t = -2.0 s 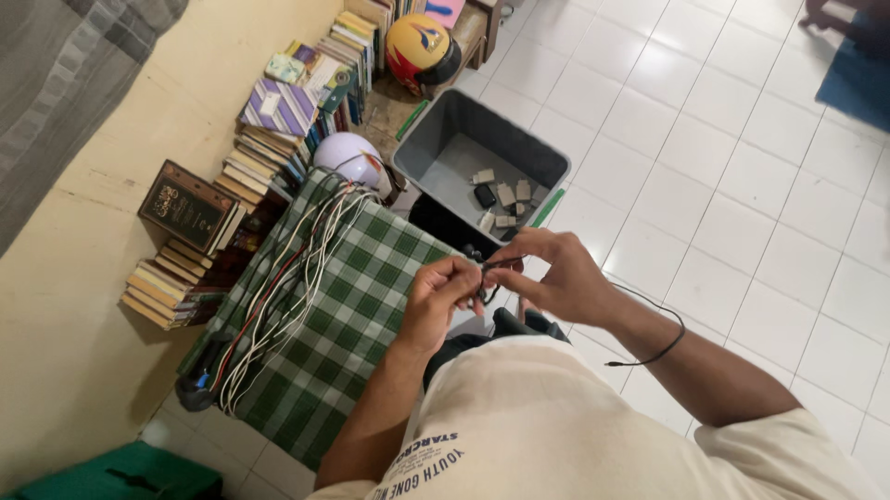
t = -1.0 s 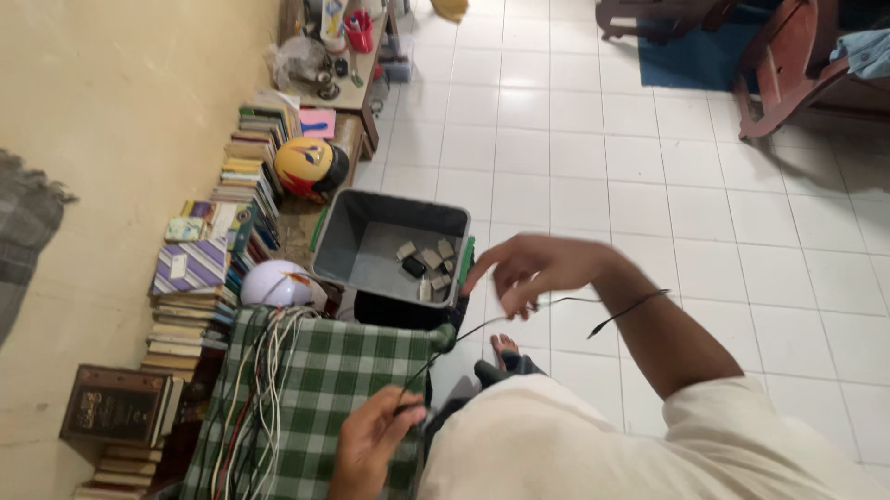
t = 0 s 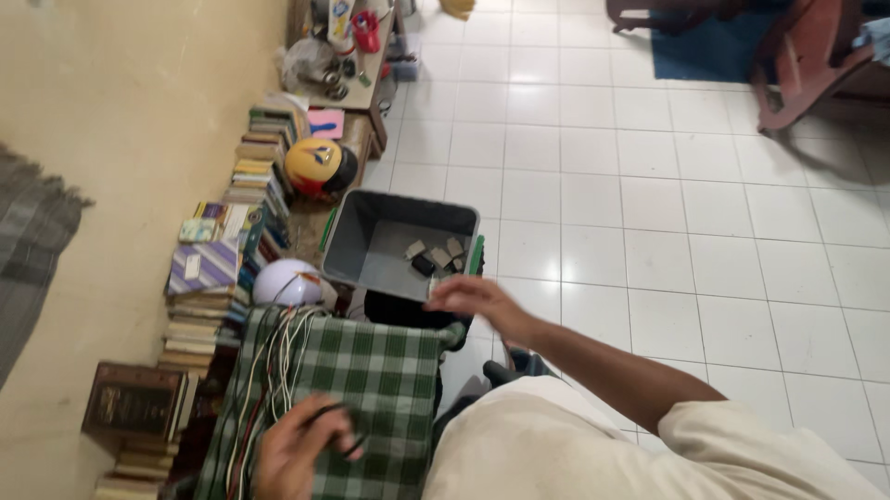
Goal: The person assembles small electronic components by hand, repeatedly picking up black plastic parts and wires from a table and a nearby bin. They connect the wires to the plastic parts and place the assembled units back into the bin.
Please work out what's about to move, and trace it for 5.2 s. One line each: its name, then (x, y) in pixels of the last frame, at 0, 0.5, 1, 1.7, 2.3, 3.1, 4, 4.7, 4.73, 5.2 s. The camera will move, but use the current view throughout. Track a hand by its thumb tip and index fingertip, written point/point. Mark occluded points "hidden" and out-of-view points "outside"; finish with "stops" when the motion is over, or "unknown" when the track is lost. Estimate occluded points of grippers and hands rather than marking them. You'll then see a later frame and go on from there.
thin black cable: (338, 424) (388, 388) (395, 382) (410, 373) (421, 369) (439, 404) (425, 400) (444, 373) (448, 369) (538, 335)
left hand: (323, 414)/(334, 413) (392, 398)/(389, 406) (393, 395)/(401, 389) (408, 378)/(412, 379) (414, 379)/(410, 370) (430, 404)/(429, 401) (416, 408)/(419, 406) (400, 366)/(418, 375) (398, 359)/(418, 367) (513, 331)/(516, 334)
right hand: (455, 298)/(433, 293) (394, 360)/(400, 357) (404, 357)/(413, 354) (421, 391)/(430, 379) (436, 377)/(436, 370) (455, 404)/(479, 377) (445, 389)/(476, 367) (641, 358)/(615, 346) (689, 345)/(647, 338) (673, 306)/(653, 277)

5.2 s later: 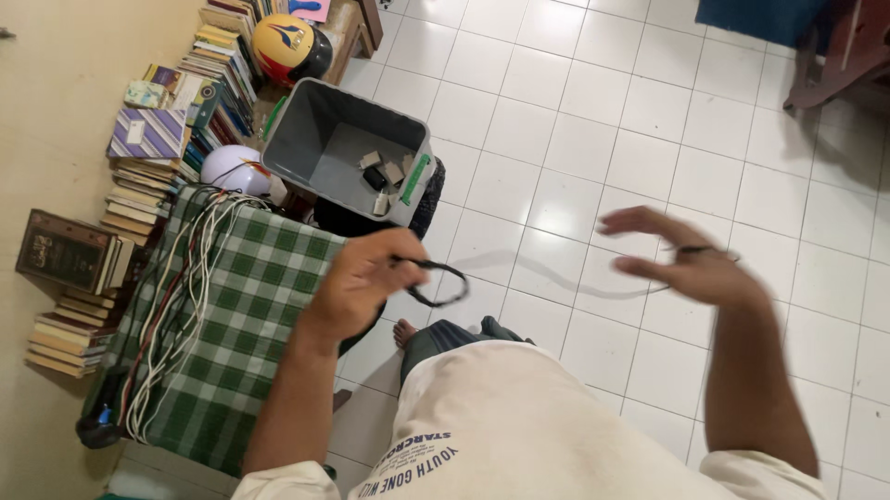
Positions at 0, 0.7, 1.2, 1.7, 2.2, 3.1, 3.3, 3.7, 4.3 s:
thin black cable: (445, 278) (437, 349) (348, 331) (315, 338) (325, 333) (344, 337) (353, 348) (332, 334) (268, 325)
left hand: (415, 271)/(423, 274) (425, 345)/(421, 341) (342, 337)/(351, 333) (307, 325)/(335, 328) (324, 340)/(336, 344) (340, 337)/(341, 328) (344, 346)/(355, 338) (317, 336)/(326, 329) (261, 321)/(269, 319)
right hand: (613, 265)/(604, 232) (437, 337)/(433, 323) (342, 345)/(335, 333) (318, 341)/(306, 329) (334, 345)/(333, 345) (352, 332)/(341, 327) (363, 358)/(363, 342) (343, 331)/(355, 321) (343, 308)/(353, 301)

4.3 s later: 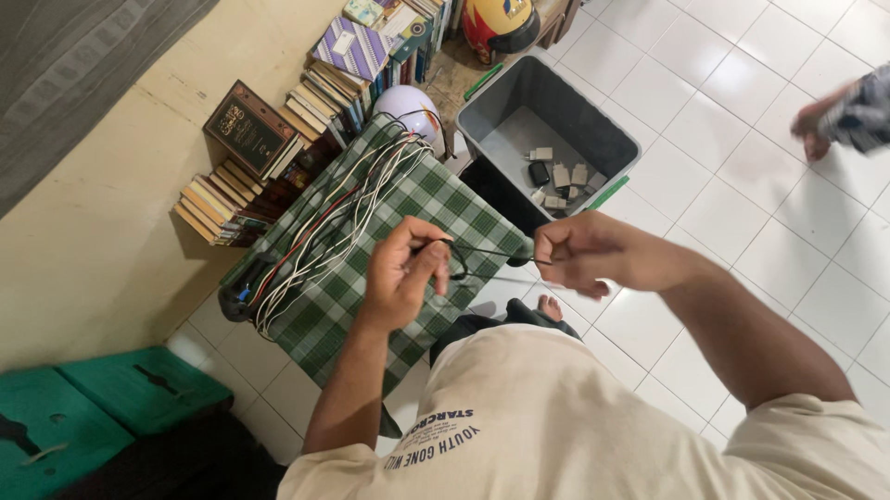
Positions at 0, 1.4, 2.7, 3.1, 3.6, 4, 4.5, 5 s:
thin black cable: (463, 258) (541, 237) (507, 257) (506, 248) (471, 269) (437, 301) (395, 326) (400, 356)
left hand: (449, 250)/(452, 250) (544, 242)/(534, 244) (497, 248)/(509, 251) (497, 246)/(506, 244) (458, 269)/(459, 265) (426, 313)/(430, 312) (399, 320)/(401, 317) (374, 366)/(385, 361)
right hand: (562, 276)/(572, 272) (548, 232)/(544, 237) (499, 243)/(489, 243) (495, 237)/(484, 238) (470, 261)/(467, 265) (433, 316)/(427, 304) (390, 314)/(384, 312) (409, 343)/(406, 346)

